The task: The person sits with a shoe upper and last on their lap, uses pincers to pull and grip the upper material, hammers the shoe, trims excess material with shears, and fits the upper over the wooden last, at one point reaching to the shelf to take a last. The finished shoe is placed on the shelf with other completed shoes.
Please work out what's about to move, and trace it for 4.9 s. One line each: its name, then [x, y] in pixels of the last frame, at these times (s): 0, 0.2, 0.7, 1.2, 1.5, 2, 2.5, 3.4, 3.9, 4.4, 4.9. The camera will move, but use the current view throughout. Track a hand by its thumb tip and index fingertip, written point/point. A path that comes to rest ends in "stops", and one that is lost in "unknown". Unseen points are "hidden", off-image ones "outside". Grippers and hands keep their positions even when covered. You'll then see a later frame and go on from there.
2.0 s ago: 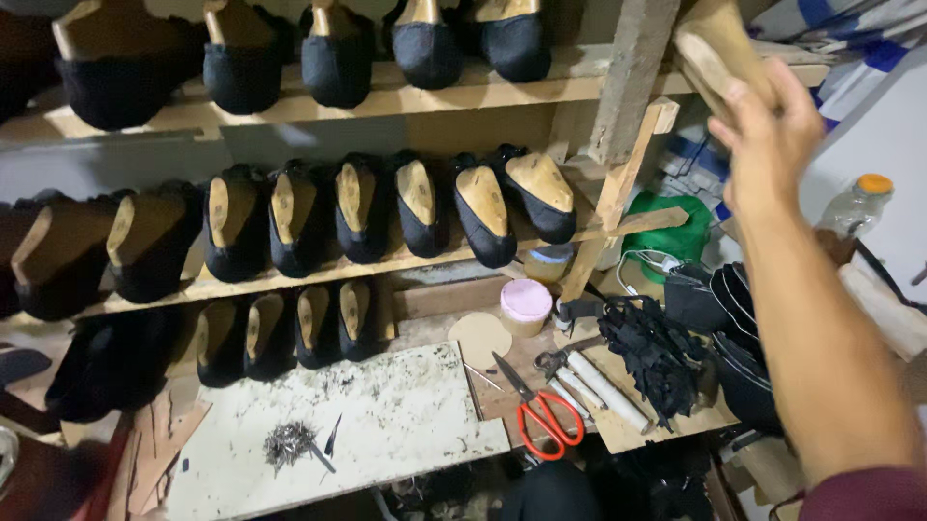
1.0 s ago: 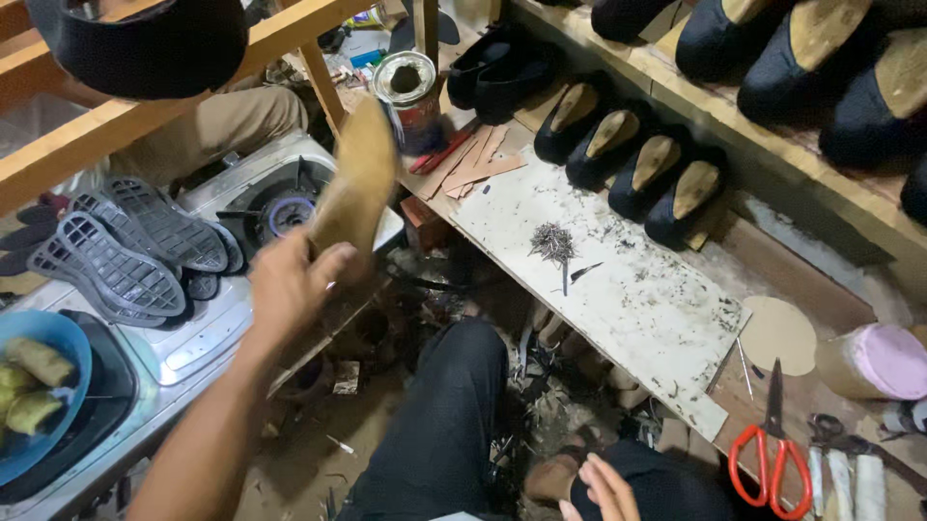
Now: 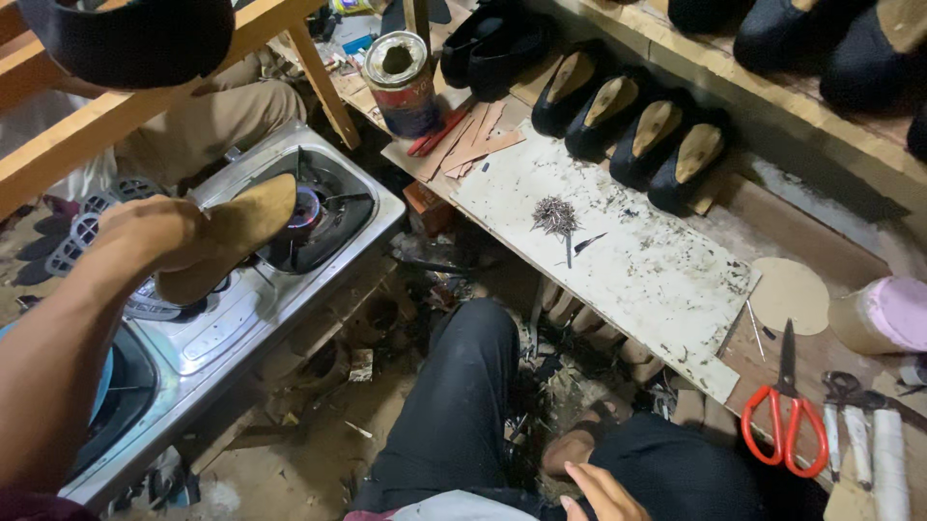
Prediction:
wooden shoe last: [232, 234] [319, 244] [624, 372] [564, 436] [571, 452] [604, 494] [604, 494] [594, 502] stops
black fabric shoe upper: [127, 41] [127, 41] [127, 41] [187, 50] [287, 115] [580, 450] [553, 447] [520, 444] [523, 441] stops
left hand: [224, 238]/[194, 226] [299, 277]/[277, 263] [584, 506]/[580, 435] [256, 115]/[222, 56] [346, 239]/[318, 207] [510, 463]/[510, 405] [481, 430]/[476, 407] [474, 399]/[476, 403] [486, 388]/[483, 390] [485, 379]/[481, 384] [472, 391]/[471, 394]
right hand: [556, 489]/[558, 446] [550, 491]/[551, 448] [601, 431]/[660, 372] [593, 484]/[584, 425] [624, 466]/[647, 418] outside outside outside outside outside outside

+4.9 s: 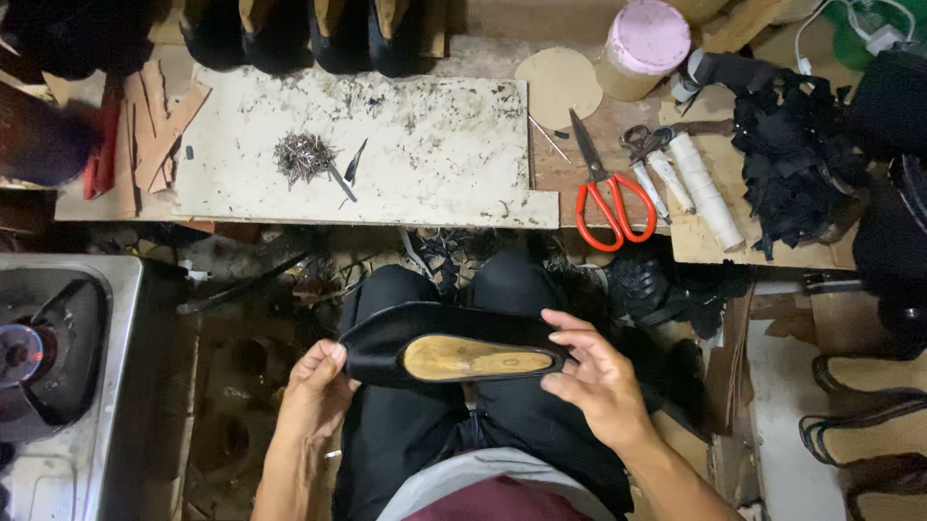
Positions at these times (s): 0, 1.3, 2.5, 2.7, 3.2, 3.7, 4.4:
wooden shoe last: [463, 357] [484, 328] [379, 339] [373, 337] [387, 353] [417, 382] [397, 367]
black fabric shoe upper: [413, 344] [452, 339] [378, 336] [378, 332] [390, 351] [419, 376] [400, 370]
left hand: [339, 343]/[341, 347] [387, 351]/[391, 357] [316, 268]/[333, 265] [304, 269]/[320, 267] [339, 294]/[351, 290] [400, 317]/[407, 311] [350, 315]/[361, 309]
right hand: [548, 384]/[555, 344] [564, 340]/[576, 325] [496, 350]/[479, 308] [488, 378]/[471, 333] [476, 394]/[479, 369] [482, 413]/[495, 373] [487, 420]/[485, 395]

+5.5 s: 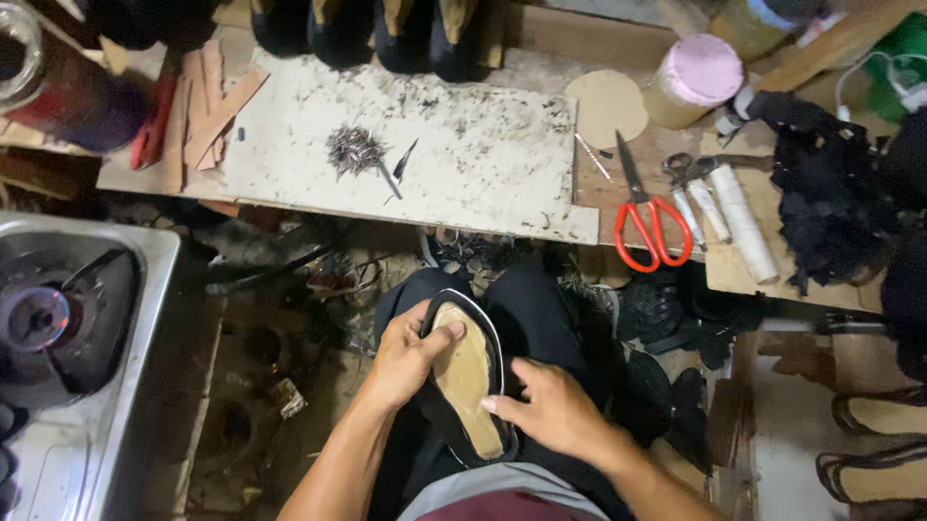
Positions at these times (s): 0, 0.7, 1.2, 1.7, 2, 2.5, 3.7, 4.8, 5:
wooden shoe last: [466, 379] [469, 381] [476, 380] [482, 383] [491, 389] [497, 409] [488, 404] [482, 410] [481, 410]
black fabric shoe upper: [463, 373] [468, 374] [476, 371] [485, 375] [496, 382] [498, 399] [489, 398] [486, 404] [484, 404]
pincers with white-wrapped handles: [694, 198] [697, 198] [712, 159] [685, 240] [715, 334] [551, 392] [537, 365] [545, 381] [543, 379]
left hand: [458, 327]/[465, 322] [457, 325]/[461, 312] [469, 327]/[473, 307] [481, 331]/[489, 313] [494, 342]/[498, 313] [499, 366]/[511, 327] [481, 362]/[511, 320] [475, 356]/[491, 329] [484, 366]/[503, 330]
right hand: [489, 400]/[494, 377] [717, 188]/[733, 168] [688, 184]/[704, 180] [689, 265]/[681, 220] [786, 393]/[681, 258] [558, 404]/[541, 404] [528, 380]/[536, 374] [553, 396]/[547, 382] [558, 396]/[548, 383]

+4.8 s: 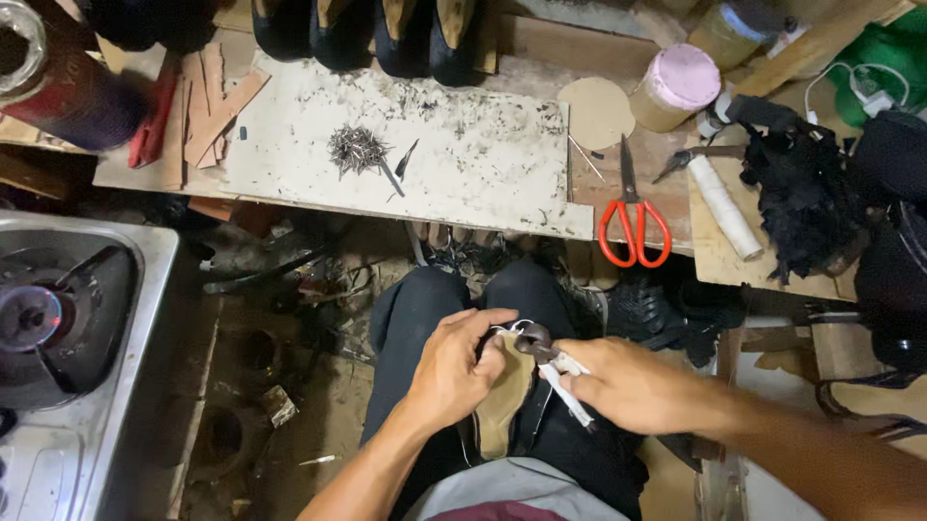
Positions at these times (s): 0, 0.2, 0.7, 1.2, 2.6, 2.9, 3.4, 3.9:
wooden shoe last: [501, 397] [501, 395] [514, 439] [501, 454] [517, 443] [514, 440] [501, 444] [500, 447]
black fabric shoe upper: [504, 391] [504, 389] [517, 433] [503, 447] [519, 437] [517, 435] [506, 438] [504, 441]
pincers with white-wrapped handles: [558, 369] [559, 365] [579, 400] [562, 402] [581, 410] [591, 411] [559, 411] [547, 423]
left hand: [493, 345]/[506, 319] [503, 352]/[520, 319] [518, 392]/[537, 356] [504, 407]/[520, 357] [521, 404]/[547, 364] [519, 401]/[543, 362] [511, 396]/[534, 358] [511, 384]/[522, 374]
right hand: [568, 381]/[560, 370] [576, 379]/[564, 368] [586, 417]/[577, 411] [552, 427]/[564, 438] [602, 428]/[595, 423] [582, 419]/[570, 410] [550, 448]/[559, 434] [549, 452]/[563, 450]

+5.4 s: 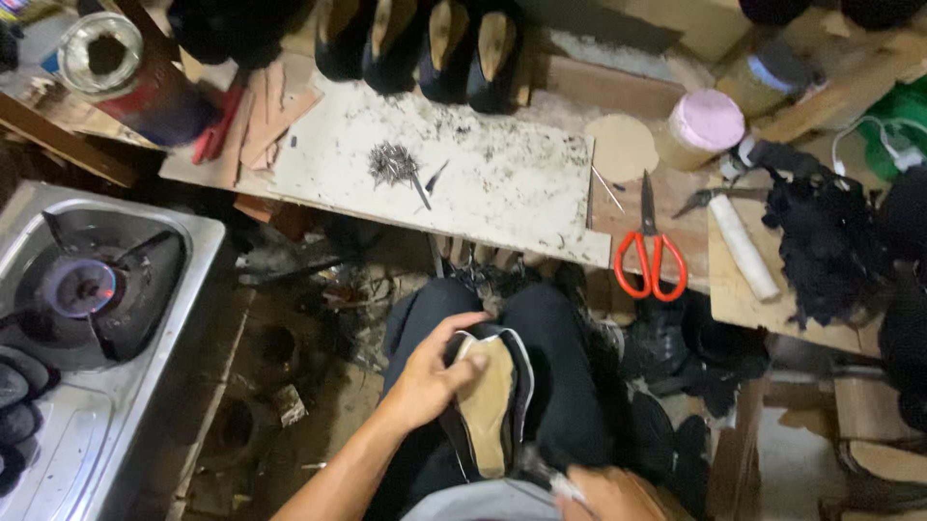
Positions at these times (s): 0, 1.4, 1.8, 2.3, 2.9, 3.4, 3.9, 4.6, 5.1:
wooden shoe last: [485, 402] [509, 366] [509, 372] [505, 452] [505, 462] [508, 468] [504, 449] [506, 336] [504, 338]
black fabric shoe upper: [487, 395] [498, 388] [497, 394] [509, 392] [507, 399] [512, 408] [502, 397] [509, 333] [507, 336]
pincers with white-wrapped handles: [558, 480] outside outside outside outside outside outside [572, 473] [629, 356]
left hand: [479, 359]/[480, 320] [449, 325]/[484, 328] [458, 331]/[492, 338] [481, 405]/[499, 386] [461, 391]/[464, 397] [463, 391]/[525, 394] [459, 384]/[523, 379] [543, 362]/[535, 326] [544, 364]/[534, 328]
right hand: [565, 488]/[575, 481] [546, 483]/[561, 393] [557, 470]/[532, 410] [561, 416]/[556, 391] [568, 413]/[572, 411] [566, 417]/[569, 414] [556, 403]/[544, 389] [566, 490]/[562, 457] [612, 352]/[608, 318]

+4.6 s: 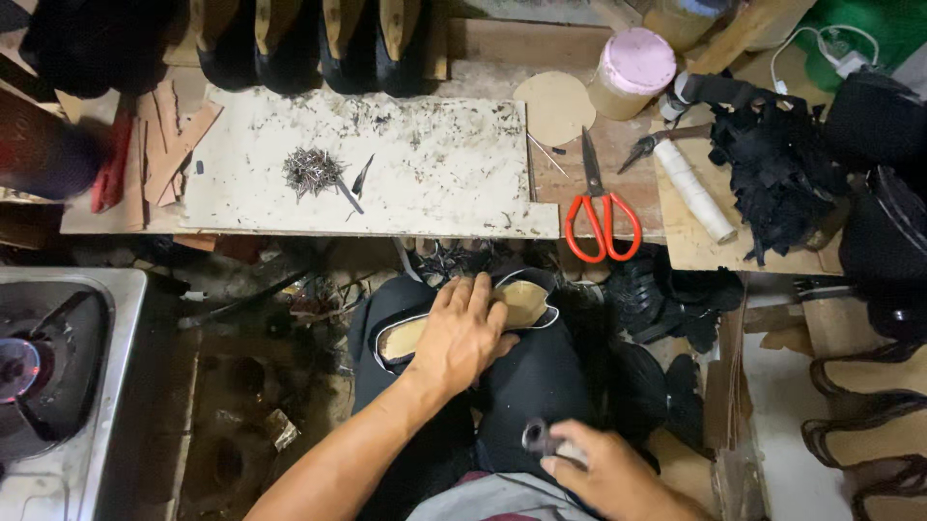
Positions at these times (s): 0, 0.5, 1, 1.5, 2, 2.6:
pincers with white-wrapped handles: [558, 447] [588, 320] [541, 323] [542, 315] [588, 297] [595, 327]
right hand: [555, 465]/[547, 430] [573, 318]/[565, 282] [552, 328]/[540, 328] [544, 340]/[554, 343] [566, 310]/[558, 312] [580, 329]/[570, 341]

